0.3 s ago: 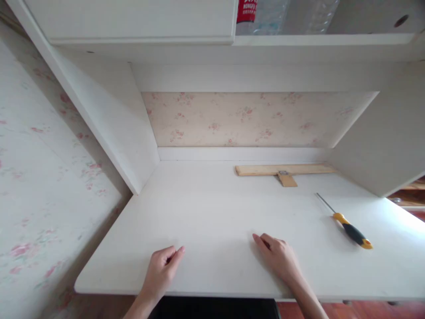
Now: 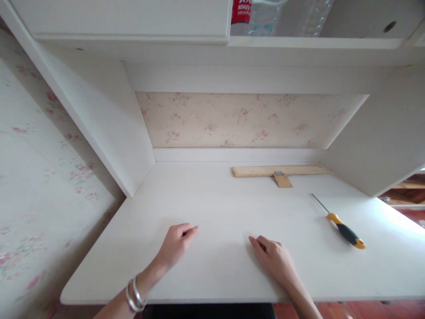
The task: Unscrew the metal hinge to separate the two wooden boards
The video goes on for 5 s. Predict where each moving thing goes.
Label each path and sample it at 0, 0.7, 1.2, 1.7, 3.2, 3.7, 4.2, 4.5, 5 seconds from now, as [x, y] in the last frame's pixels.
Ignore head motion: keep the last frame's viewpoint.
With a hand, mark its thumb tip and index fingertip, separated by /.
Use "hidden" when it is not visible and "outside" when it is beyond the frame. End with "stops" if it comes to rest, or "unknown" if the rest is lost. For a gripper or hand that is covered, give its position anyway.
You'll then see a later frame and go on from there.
hinged wooden boards: [280, 172] [279, 168] [271, 168] [240, 171] [215, 192] [215, 192] [214, 191] [216, 189] [219, 189]
yellow and black screwdriver: [340, 224] [340, 224] [340, 224] [340, 224] [338, 224] [305, 203] [236, 180] [228, 176] [230, 176]
left hand: [198, 227]/[184, 239] [255, 177]/[249, 166] [250, 178]/[240, 171] [208, 186]/[202, 176] [211, 209]/[211, 210] [214, 202]/[214, 211] [214, 202]/[213, 209] stops
right hand: [253, 238]/[260, 254] [253, 235]/[260, 250] [254, 233]/[261, 249] [253, 235]/[261, 251] [328, 224]/[349, 220] [303, 201]/[313, 199] [236, 167]/[250, 160] [225, 163]/[230, 159] [228, 164]/[231, 160]

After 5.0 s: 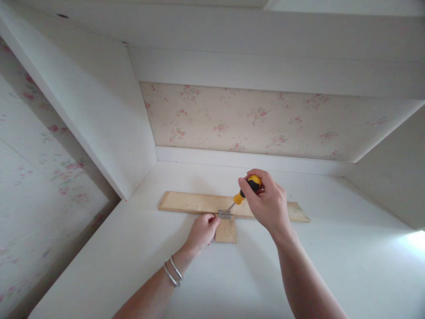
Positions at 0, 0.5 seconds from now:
right hand: [243, 181]/[247, 175] [237, 186]/[240, 179]

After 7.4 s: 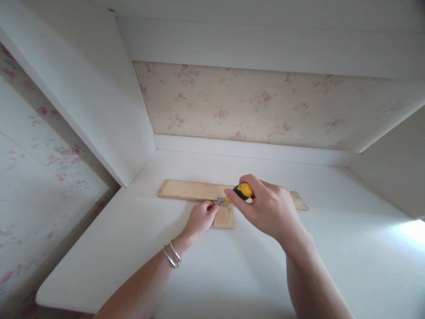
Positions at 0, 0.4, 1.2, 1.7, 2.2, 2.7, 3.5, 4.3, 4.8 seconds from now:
yellow and black screwdriver: [234, 196] [233, 195] [232, 195] [232, 187] [234, 187] [236, 189] [236, 189] [233, 188] [233, 188]
right hand: [231, 191]/[243, 190] [228, 194]/[241, 187] [237, 197]/[239, 184] [235, 189]/[239, 175] [234, 183]/[244, 169] [236, 183]/[242, 174] [239, 185]/[241, 174] [236, 186]/[239, 173] [233, 181]/[239, 172]

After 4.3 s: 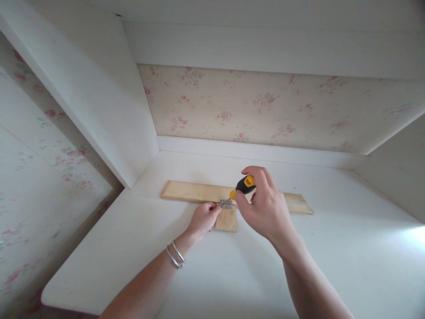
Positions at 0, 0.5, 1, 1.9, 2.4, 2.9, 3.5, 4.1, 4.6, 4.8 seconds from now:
yellow and black screwdriver: [238, 191] [237, 190] [222, 182] [222, 179] [223, 180] [222, 179] stops
right hand: [240, 188]/[243, 175] [237, 183]/[243, 174] [221, 177]/[223, 168] [219, 180]/[220, 172] [220, 178]/[222, 170] [217, 177]/[220, 170] [218, 175]/[221, 169] [220, 174]/[221, 167] [221, 172]/[222, 168] [221, 173]/[219, 165]

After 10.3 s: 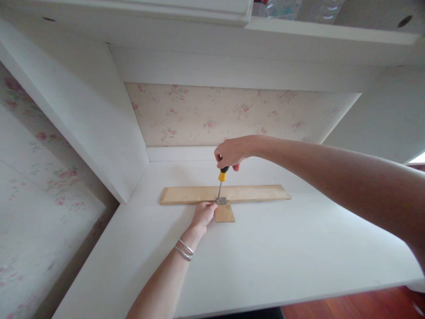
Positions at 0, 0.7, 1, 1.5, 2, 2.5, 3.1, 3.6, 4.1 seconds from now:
yellow and black screwdriver: [222, 173] [219, 173] [221, 173] [222, 173] [243, 169] [271, 194] [269, 197] stops
left hand: [218, 206]/[215, 213] [218, 206]/[216, 213] [217, 206]/[216, 212] [218, 206]/[216, 212] [219, 205]/[217, 214] [217, 206]/[222, 200] [220, 203]/[222, 204] [225, 197]/[218, 203] [213, 184]/[206, 195]
right hand: [222, 171]/[221, 167] [219, 172]/[216, 165] [220, 172]/[217, 166] [222, 169]/[221, 167] [251, 171]/[247, 167] [277, 199]/[281, 196] [274, 202]/[277, 200] stops

